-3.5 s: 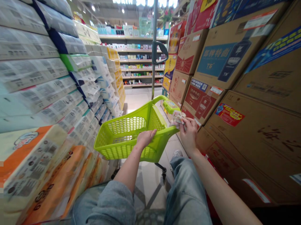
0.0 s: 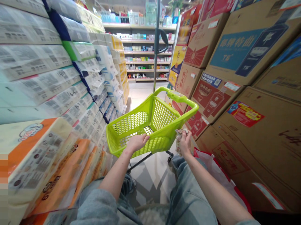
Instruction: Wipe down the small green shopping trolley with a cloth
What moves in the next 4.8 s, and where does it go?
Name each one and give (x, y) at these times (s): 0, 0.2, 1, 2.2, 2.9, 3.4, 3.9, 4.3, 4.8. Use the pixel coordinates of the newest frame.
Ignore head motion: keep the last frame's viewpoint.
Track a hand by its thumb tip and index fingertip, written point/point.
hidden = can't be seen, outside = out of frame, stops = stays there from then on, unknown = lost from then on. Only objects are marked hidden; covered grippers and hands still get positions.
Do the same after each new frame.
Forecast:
patterned beige cloth: (180, 139) (180, 132) (177, 136) (172, 134) (168, 140) (159, 135) (167, 137) (169, 126) (159, 132)
left hand: (149, 137)/(145, 140) (150, 137)/(147, 140) (149, 139)/(149, 135) (151, 133)/(152, 129) (151, 133)/(152, 129) (151, 135)/(154, 128) (151, 134)/(155, 128) (152, 135)/(156, 128) (147, 137)/(147, 137)
right hand: (184, 132)/(182, 130) (183, 125)/(183, 124) (180, 133)/(182, 128) (174, 130)/(172, 129) (168, 137)/(167, 140) (161, 134)/(159, 129) (168, 137)/(166, 135) (170, 126)/(168, 122) (160, 130)/(158, 130)

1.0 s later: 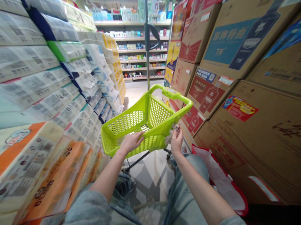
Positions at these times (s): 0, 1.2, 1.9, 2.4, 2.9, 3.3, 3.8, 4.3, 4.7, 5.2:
patterned beige cloth: (172, 134) (168, 132) (164, 139) (154, 134) (163, 135) (164, 125) (154, 131) (148, 136) (144, 140) (168, 118)
left hand: (143, 138)/(144, 134) (146, 133)/(146, 129) (146, 132)/(147, 128) (145, 134)/(148, 128) (146, 134)/(149, 127) (147, 134)/(151, 127) (141, 137)/(142, 136) (140, 134)/(143, 138) stops
right hand: (174, 130)/(177, 126) (169, 128)/(168, 128) (164, 135)/(163, 138) (156, 133)/(154, 128) (164, 136)/(162, 133) (164, 124)/(163, 121) (155, 129)/(153, 129) unknown

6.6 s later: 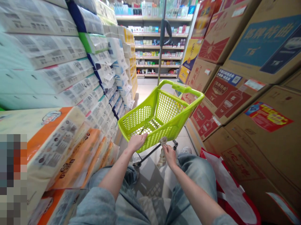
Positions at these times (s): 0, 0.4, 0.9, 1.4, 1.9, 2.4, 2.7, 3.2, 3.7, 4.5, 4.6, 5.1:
patterned beige cloth: (162, 152) (170, 138) (170, 139) (169, 144) (165, 143) (161, 146) (162, 144) (160, 144) (160, 145) (158, 151) stops
right hand: (165, 144)/(163, 146) (168, 132)/(167, 131) (171, 133)/(169, 134) (170, 136)/(169, 137) (165, 135)/(162, 136) (161, 138)/(159, 141) (163, 137)/(164, 141) (159, 137)/(158, 140) (159, 140)/(157, 141) (157, 142)/(156, 146) (157, 142)/(156, 146) (158, 145)/(156, 147)

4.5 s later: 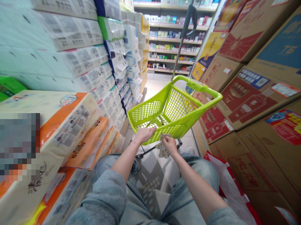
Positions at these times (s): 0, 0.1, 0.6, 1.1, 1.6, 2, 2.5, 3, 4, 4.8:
patterned beige cloth: (164, 147) (163, 146) (164, 147) (159, 145) (159, 144) (159, 144) (158, 145) (157, 145) (164, 142) (171, 140)
left hand: (156, 128)/(152, 133) (156, 128)/(152, 133) (156, 128)/(153, 133) (156, 127)/(153, 131) (152, 123)/(156, 128) (149, 121)/(155, 126) (146, 119)/(154, 124) (149, 125)/(150, 128) (160, 130)/(156, 134) (163, 131)/(158, 134)
right hand: (163, 138)/(162, 142) (163, 138)/(162, 142) (164, 141)/(161, 143) (161, 138)/(159, 135) (160, 137)/(157, 136) (161, 140)/(158, 139) (157, 140)/(155, 142) (157, 140)/(154, 141) (165, 135)/(163, 138) (171, 133)/(169, 132)

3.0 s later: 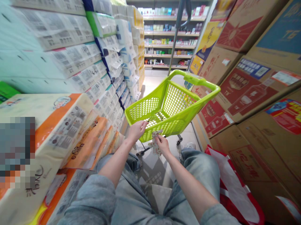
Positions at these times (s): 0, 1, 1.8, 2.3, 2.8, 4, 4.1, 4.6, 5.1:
small green shopping trolley: (167, 109) (168, 108) (169, 108) (170, 108) (171, 110) (174, 112) stops
patterned beige cloth: (156, 142) (164, 139) (170, 137) (172, 139) (174, 139) (182, 133) (179, 135) (172, 134) (172, 139)
left hand: (147, 123)/(148, 126) (159, 127)/(155, 131) (161, 128)/(157, 131) (162, 129)/(158, 133) (164, 131)/(159, 135) (164, 133)/(161, 138) (164, 132)/(161, 137) (164, 132)/(164, 134) (164, 132)/(165, 132)
right hand: (156, 137)/(153, 138) (164, 132)/(162, 135) (170, 129)/(168, 128) (175, 132)/(172, 131) (176, 131)/(174, 130) (185, 125)/(184, 129) (182, 127)/(181, 130) (169, 137)/(168, 131) (174, 139)/(173, 135)

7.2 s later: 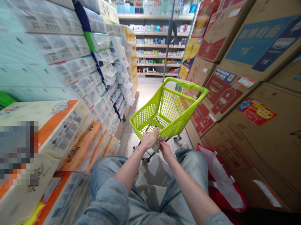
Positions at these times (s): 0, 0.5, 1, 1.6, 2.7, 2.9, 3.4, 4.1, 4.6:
patterned beige cloth: (158, 145) (172, 131) (172, 125) (184, 117) (182, 121) (180, 122) (168, 127) (160, 129) (157, 132)
left hand: (157, 132)/(158, 129) (159, 133)/(159, 133) (162, 135)/(161, 138) (162, 136)/(161, 139) (164, 137)/(163, 140) (164, 137)/(162, 140) (164, 138)/(162, 131) (150, 134)/(148, 138) (152, 134)/(149, 139)
right hand: (159, 142)/(158, 141) (172, 131)/(171, 127) (169, 126)/(170, 122) (186, 114)/(190, 114) (183, 120)/(180, 116) (182, 121)/(178, 118) (171, 126)/(169, 129) (164, 128)/(162, 130) (159, 131)/(157, 132)

